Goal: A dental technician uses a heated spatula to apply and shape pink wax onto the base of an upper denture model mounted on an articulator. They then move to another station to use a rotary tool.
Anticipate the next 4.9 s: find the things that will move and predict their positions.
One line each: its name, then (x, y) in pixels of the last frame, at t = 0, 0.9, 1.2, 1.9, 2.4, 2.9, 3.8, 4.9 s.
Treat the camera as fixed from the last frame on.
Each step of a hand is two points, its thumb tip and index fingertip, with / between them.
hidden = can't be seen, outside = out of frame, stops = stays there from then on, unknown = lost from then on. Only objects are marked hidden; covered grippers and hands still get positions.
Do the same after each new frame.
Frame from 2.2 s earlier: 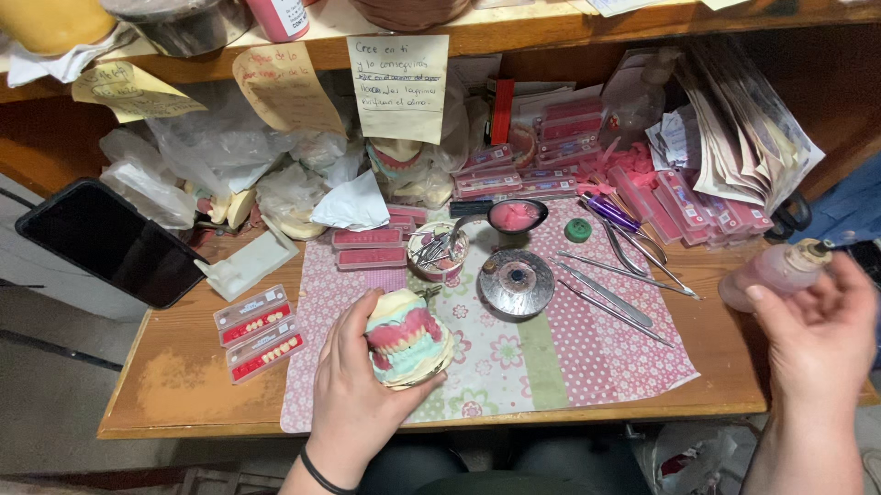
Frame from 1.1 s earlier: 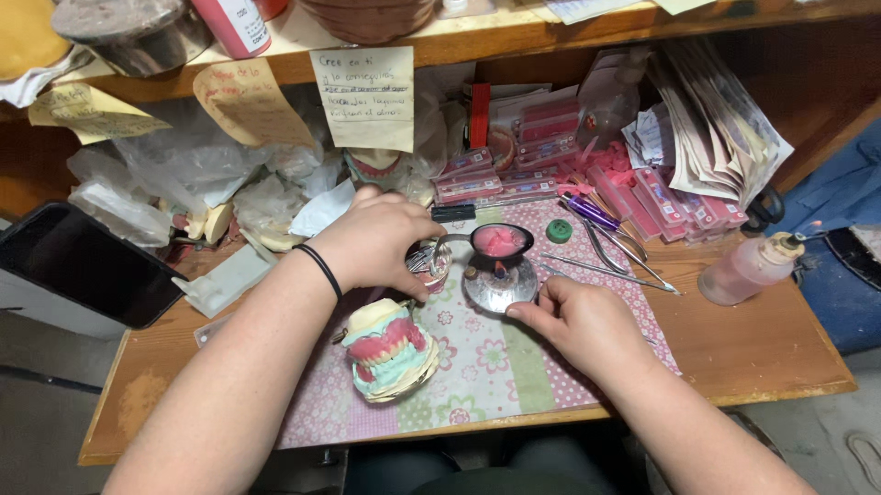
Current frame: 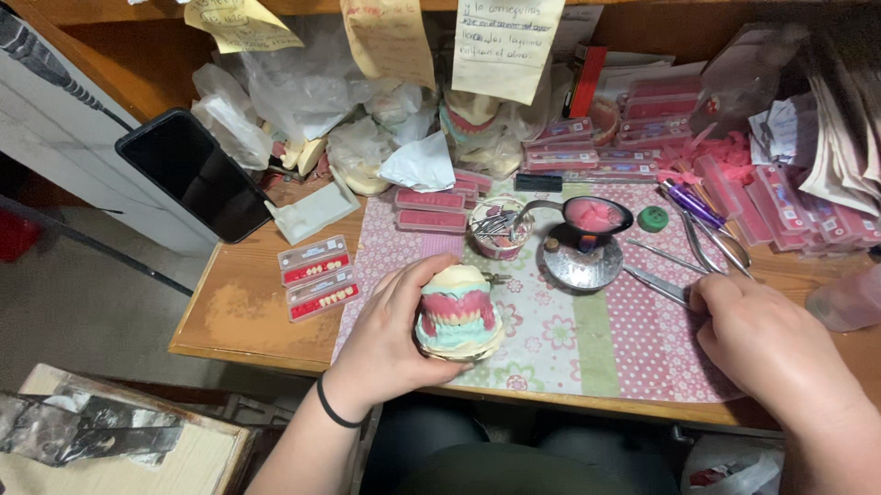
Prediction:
denture models on a metal articulator: (458, 313) (455, 318) (455, 318) (456, 320) (462, 318) (483, 322) (481, 341) (479, 317)
thin metal wax spatula: (684, 308) (684, 308) (684, 308) (703, 298) (718, 291) (570, 357) (547, 377) (649, 367)
left hand: (464, 368)/(450, 263) (474, 365)/(449, 263) (471, 367)/(447, 263) (472, 369)/(446, 265) (482, 364)/(443, 268) (493, 363)/(464, 268) (446, 357)/(465, 289) (498, 281)/(476, 241)
right hand: (722, 329)/(707, 312) (724, 292)/(732, 291) (701, 318)/(698, 303) (745, 322)/(733, 303) (723, 322)/(711, 281) (522, 375)/(552, 348) (475, 415)/(544, 368) (621, 337)/(571, 289)

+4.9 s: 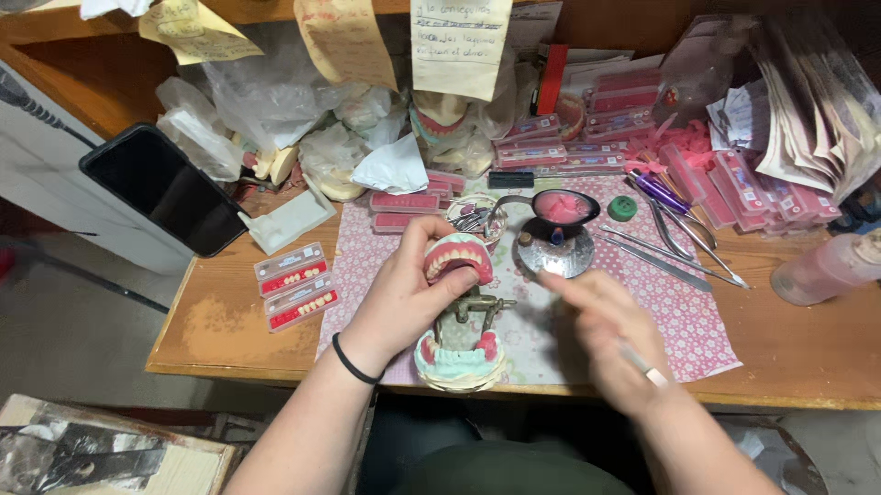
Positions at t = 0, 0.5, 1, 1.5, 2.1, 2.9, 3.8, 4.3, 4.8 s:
denture models on a metal articulator: (460, 313) (457, 315) (446, 331) (439, 333) stops
thin metal wax spatula: (622, 349) (628, 273) (628, 271) (624, 260) (629, 257) (628, 258) (576, 305) (577, 314) (567, 297)
left hand: (474, 276)/(451, 238) (484, 275)/(464, 237) (498, 313)/(504, 265) (492, 304)/(498, 266) (487, 296)/(494, 268) (486, 296)/(495, 268) (490, 298)/(498, 266) (489, 300)/(497, 271) (487, 299)/(497, 275)
right hand: (593, 321)/(545, 279) (598, 255)/(591, 244) (606, 251)/(598, 248) (616, 255)/(603, 241) (638, 252)/(611, 247) (637, 252)/(610, 245) (578, 302)/(562, 304) (568, 303)/(546, 315) (570, 286)/(550, 298)

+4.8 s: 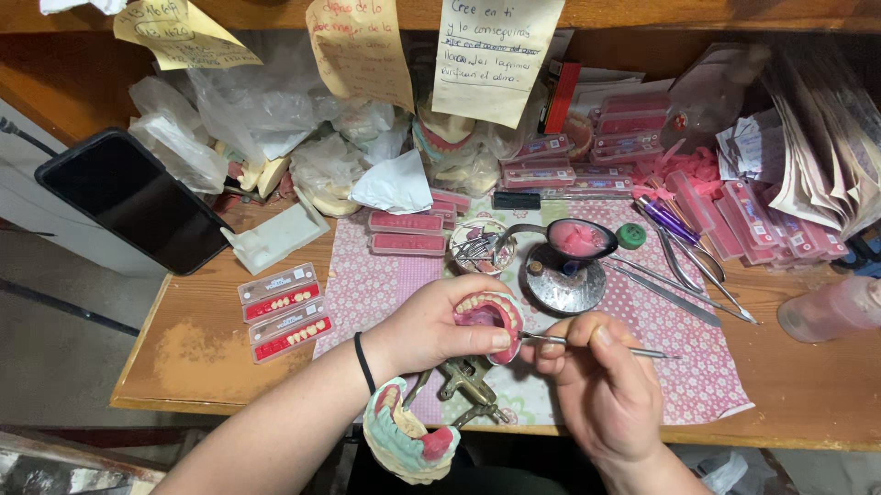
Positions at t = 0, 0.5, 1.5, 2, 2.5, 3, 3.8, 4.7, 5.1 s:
denture models on a metal articulator: (452, 382) (450, 385) (454, 382) (445, 383) (440, 389) (452, 382) (446, 368) (439, 347) (443, 337)
thin metal wax spatula: (599, 346) (598, 351) (585, 360) (521, 367) (499, 362) (666, 221) (721, 262) (655, 305) (643, 306)
left hand: (506, 341)/(514, 311) (507, 343)/(513, 323) (503, 342)/(514, 306) (503, 340)/(512, 311) (496, 348)/(513, 309) (502, 336)/(504, 311) (485, 313)/(491, 276) (455, 289)/(448, 255) (451, 290)/(437, 253)
right hand: (599, 331)/(576, 342) (592, 335)/(570, 348) (547, 362)/(550, 352) (498, 362)/(525, 358) (488, 351)/(501, 359) (615, 237)/(653, 211) (680, 239)/(696, 217) (647, 312)/(648, 297) (632, 314)/(639, 290)

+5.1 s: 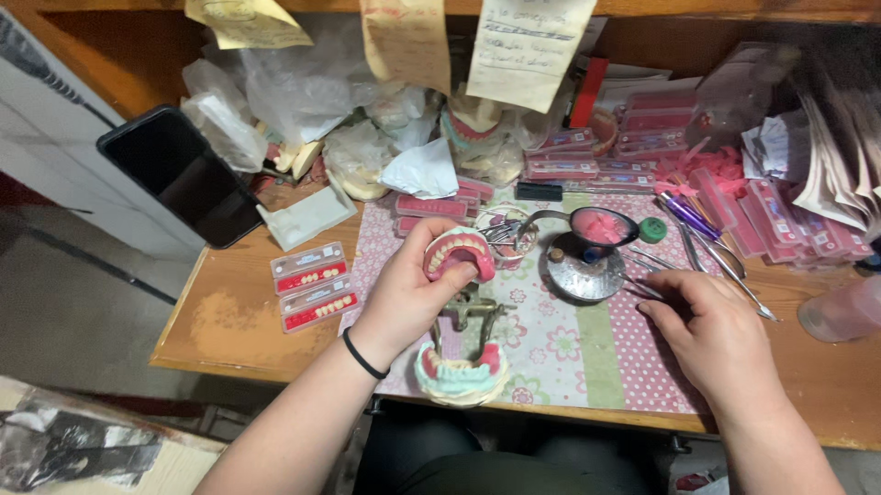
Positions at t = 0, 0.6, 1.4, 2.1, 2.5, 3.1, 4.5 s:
left hand: (471, 270)/(459, 234) (463, 298)/(446, 249) (278, 274)/(291, 259) (288, 271)/(283, 270) (283, 286)/(288, 285) (293, 299)/(295, 290) (443, 319)/(435, 286)
right hand: (646, 304)/(654, 281) (486, 399)/(516, 327) outside/(338, 445) (275, 386)/(312, 287) (277, 384)/(315, 287) (277, 383)/(317, 287) (551, 332)/(546, 319)

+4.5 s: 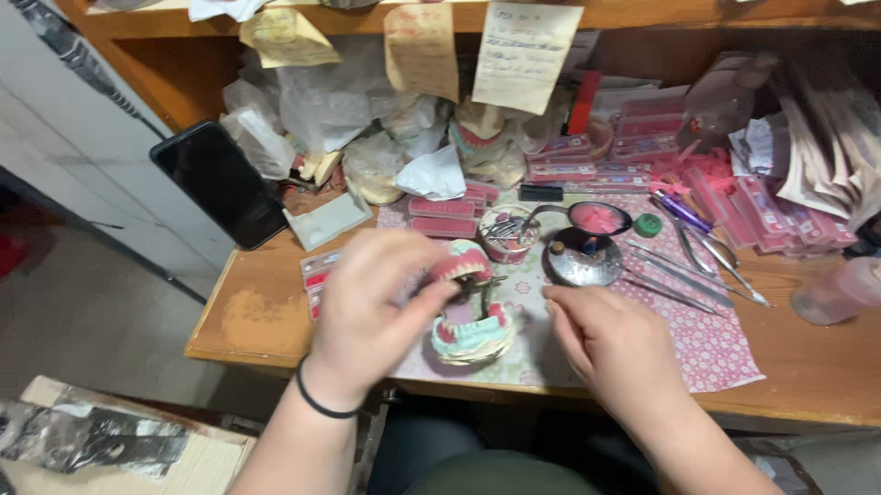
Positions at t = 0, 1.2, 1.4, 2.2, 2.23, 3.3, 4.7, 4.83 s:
denture models on a metal articulator: (471, 305) (472, 370) (489, 370) (489, 374) stops
thin metal wax spatula: (672, 296) (671, 296) (671, 269) (667, 274) stops
left hand: (456, 285)/(448, 257) (507, 297)/(508, 273) (528, 301)/(532, 279) (533, 307)/(531, 306) stops
right hand: (553, 309)/(548, 298) (651, 297)/(651, 282) (660, 260)/(648, 254) (672, 267)/(655, 261) stops

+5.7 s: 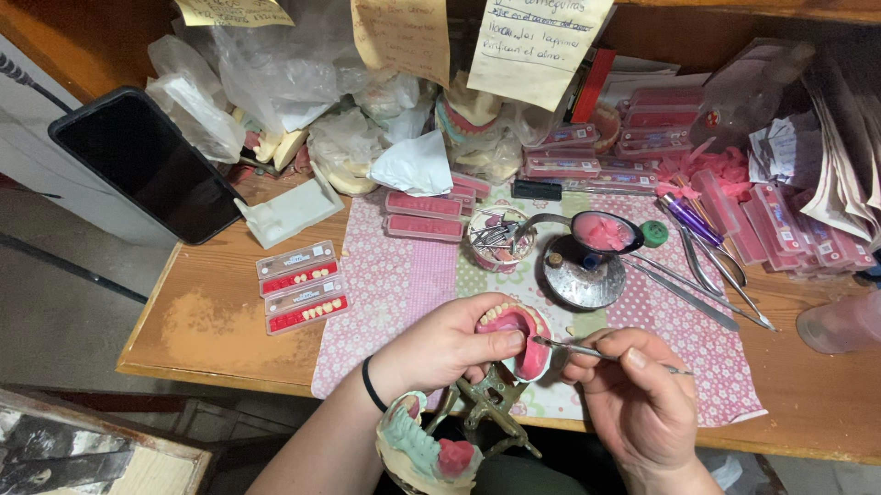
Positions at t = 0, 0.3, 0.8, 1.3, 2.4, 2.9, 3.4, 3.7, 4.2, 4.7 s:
denture models on a metal articulator: (474, 396) (473, 396) (472, 397) (473, 398) (472, 393) (474, 375) (481, 348) (482, 339) (485, 346) (473, 349)
thin metal wax spatula: (613, 356) (612, 356) (612, 354) (626, 361) (738, 294) (678, 313) (684, 331) stops
small artificial tooth: (570, 330) (570, 330) (570, 330) (570, 330) (570, 330) (570, 330) (566, 336) (549, 325) (506, 298) (477, 320)
left hand: (522, 339)/(530, 332) (522, 340)/(530, 332) (522, 342)/(527, 334) (522, 341)/(528, 334) (521, 337)/(522, 332) (493, 305)/(490, 274) (464, 285)/(445, 250) (465, 286)/(436, 250) (476, 303)/(443, 265) (480, 321)/(446, 274)
right hand: (629, 360)/(603, 350) (629, 358)/(606, 349) (637, 348)/(606, 343) (641, 362)/(613, 354) (735, 282)/(708, 271) (678, 321)/(669, 313) (570, 342)/(569, 322) (580, 340)/(580, 329) (502, 313)/(507, 274) (479, 333)/(487, 309)

